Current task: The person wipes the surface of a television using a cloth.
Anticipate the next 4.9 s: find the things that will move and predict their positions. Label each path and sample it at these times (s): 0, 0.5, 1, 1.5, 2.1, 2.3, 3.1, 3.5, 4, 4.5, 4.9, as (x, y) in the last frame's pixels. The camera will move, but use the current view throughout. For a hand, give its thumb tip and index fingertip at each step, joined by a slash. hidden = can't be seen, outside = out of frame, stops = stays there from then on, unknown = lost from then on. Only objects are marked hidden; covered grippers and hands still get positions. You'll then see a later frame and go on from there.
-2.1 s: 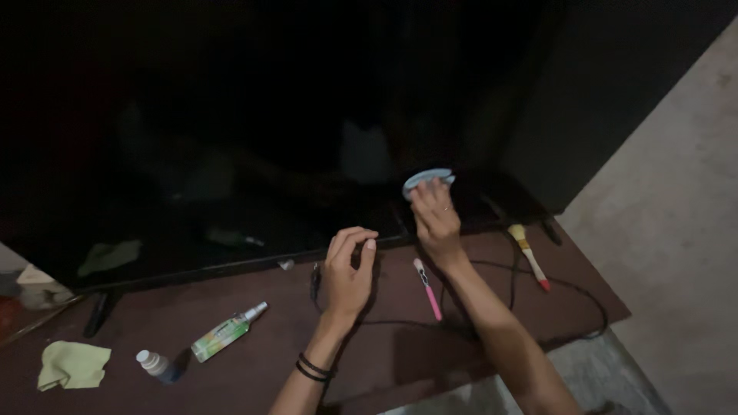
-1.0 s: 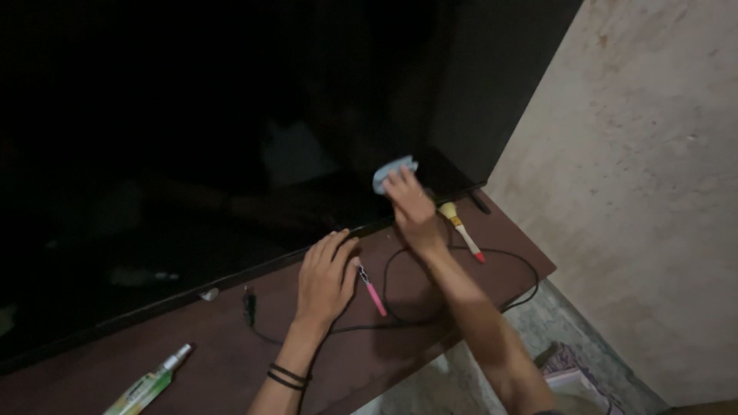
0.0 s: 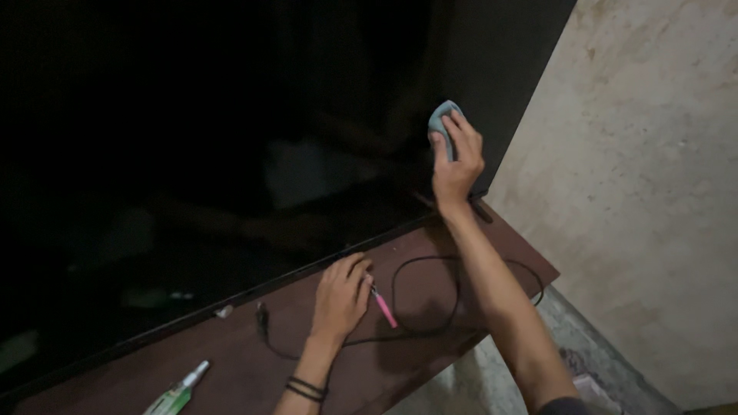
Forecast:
light blue cloth: (444, 124) (388, 179) (371, 207) (389, 192) (514, 157) (540, 122) (570, 126) (569, 107) (579, 85) (580, 60) (565, 90)
left hand: (369, 277)/(366, 261) (365, 269)/(364, 249) (361, 281)/(360, 265) (371, 278)/(370, 263) (454, 249)/(456, 234) (482, 250)/(484, 234) (495, 232)/(491, 202) (493, 231)/(491, 197) (504, 199)/(501, 180) (500, 161)/(495, 152) (503, 157)/(498, 149)
right hand: (438, 136)/(445, 121) (376, 189)/(383, 175) (363, 220)/(365, 209) (388, 204)/(388, 195) (513, 162)/(516, 156) (533, 134)/(538, 127) (565, 133)/(575, 124) (569, 106)/(577, 100) (574, 97)/(583, 89) (567, 72)/(577, 60) (563, 97)/(566, 87)

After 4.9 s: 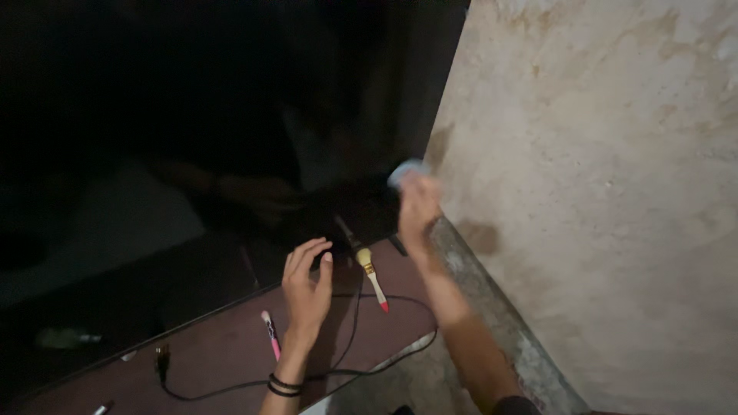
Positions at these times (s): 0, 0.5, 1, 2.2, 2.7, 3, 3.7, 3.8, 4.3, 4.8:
light blue cloth: (408, 175) (366, 187) (262, 223) (182, 253) (84, 126) (138, 256) (104, 205) (40, 139) (107, 199) (15, 141)
left hand: (329, 253)/(329, 241) (313, 252)/(318, 244) (230, 271)/(232, 265) (156, 284)/(161, 280) (146, 287)/(151, 282) (128, 294)/(133, 289) outside outside outside outside
right hand: (407, 181)/(408, 174) (366, 191)/(368, 187) (261, 232)/(254, 227) (191, 267)/(168, 265) (111, 162)/(70, 148) (151, 266)/(124, 265) (126, 217)/(90, 219) (68, 166)/(21, 158) (129, 211)/(86, 209) (38, 166)/outside

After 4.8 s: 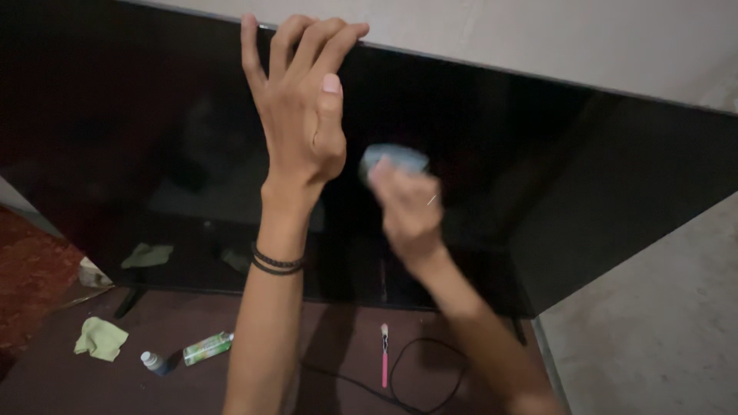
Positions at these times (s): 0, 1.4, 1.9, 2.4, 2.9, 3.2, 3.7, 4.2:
light blue cloth: (393, 163) (385, 183) (401, 118) (399, 98) (390, 231) (384, 238) (359, 225) (343, 110)
left hand: (332, 78)/(363, 25) (328, 75)/(359, 22) (331, 83)/(358, 21) (328, 90)/(357, 29) (388, 233)/(387, 198) (374, 236)/(374, 218) (360, 237)/(371, 232) (327, 137)/(346, 87)
right hand: (389, 182)/(378, 166) (385, 206)/(366, 191) (397, 157)/(379, 132) (403, 142)/(379, 117) (428, 225)/(402, 203) (404, 242)/(398, 221) (405, 229)/(390, 217) (503, 49)/(495, 47)

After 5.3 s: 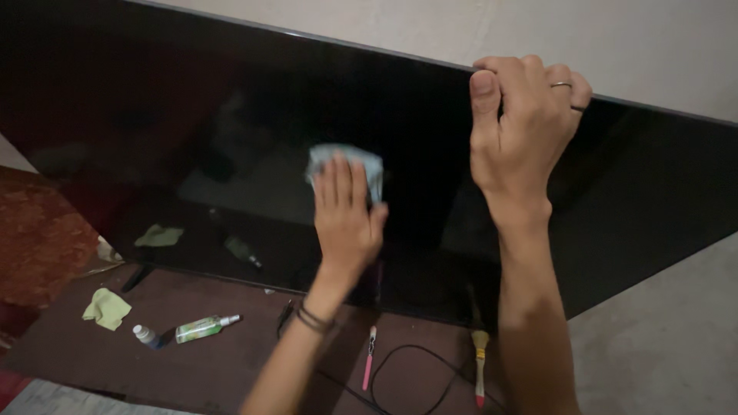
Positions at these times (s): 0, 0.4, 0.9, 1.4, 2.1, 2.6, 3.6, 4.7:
light blue cloth: (346, 172) (341, 173) (349, 231) (310, 100) (370, 187) (384, 203) (311, 249) (303, 250)
left hand: (383, 205)/(356, 162) (383, 205)/(346, 162) (387, 264)/(357, 223) (381, 154)/(316, 85) (413, 229)/(379, 179) (421, 241)/(397, 197) (350, 273)/(314, 238) (341, 274)/(303, 240)
right hand: (483, 81)/(478, 83) (476, 82)/(475, 78) (477, 85)/(472, 76) (475, 84)/(469, 79) (464, 97)/(461, 81) (471, 107)/(461, 72) (473, 105)/(468, 79) (471, 105)/(470, 82)

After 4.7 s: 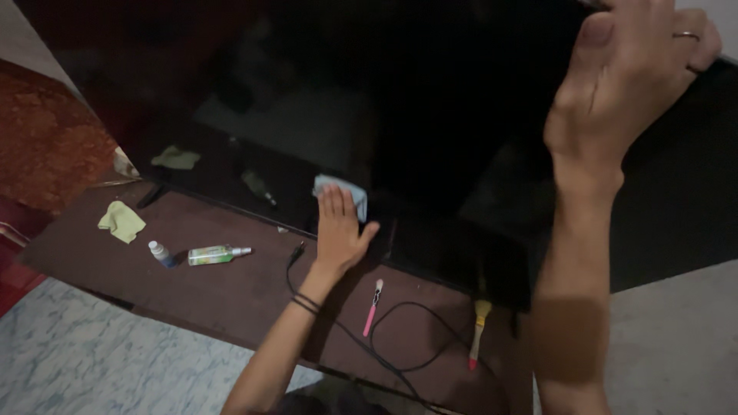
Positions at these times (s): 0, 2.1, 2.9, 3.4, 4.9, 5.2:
light blue cloth: (341, 196) (416, 100) (356, 45) (337, 207) outside outside
left hand: (376, 226)/(343, 186) (460, 168)/(427, 96) (400, 115)/(344, 33) (368, 236)/(338, 198) (493, 110)/outside (355, 65)/outside
right hand: (596, 43)/(584, 22) (587, 50)/(588, 86) (587, 83)/(602, 47) (603, 69)/(594, 24) (583, 76)/(603, 34) (610, 83)/(608, 44)

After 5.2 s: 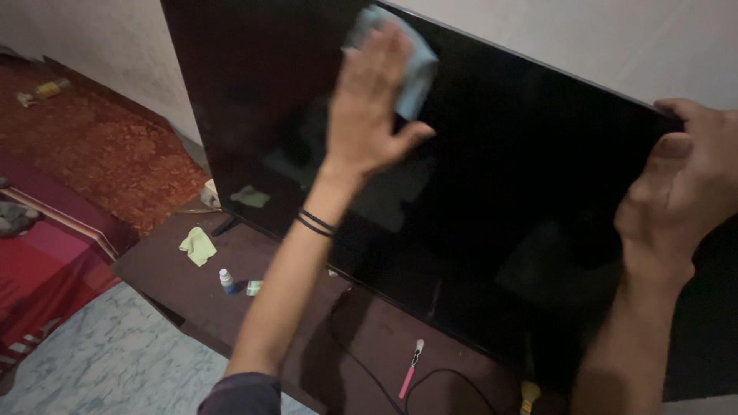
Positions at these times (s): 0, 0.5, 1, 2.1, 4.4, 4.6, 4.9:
light blue cloth: (392, 60) (331, 18) (449, 146) (370, 177) (337, 273) (297, 260) (333, 276)
left hand: (434, 130)/(402, 42) (387, 73)/(325, 5) (476, 210)/(459, 134) (413, 216)/(367, 173) (350, 275)/(325, 274) (313, 255)/(296, 261) (345, 280)/(325, 279)
right hand: (663, 167)/(663, 134) (651, 160)/(654, 136) (656, 159)/(658, 138) (645, 178)/(634, 139) unknown

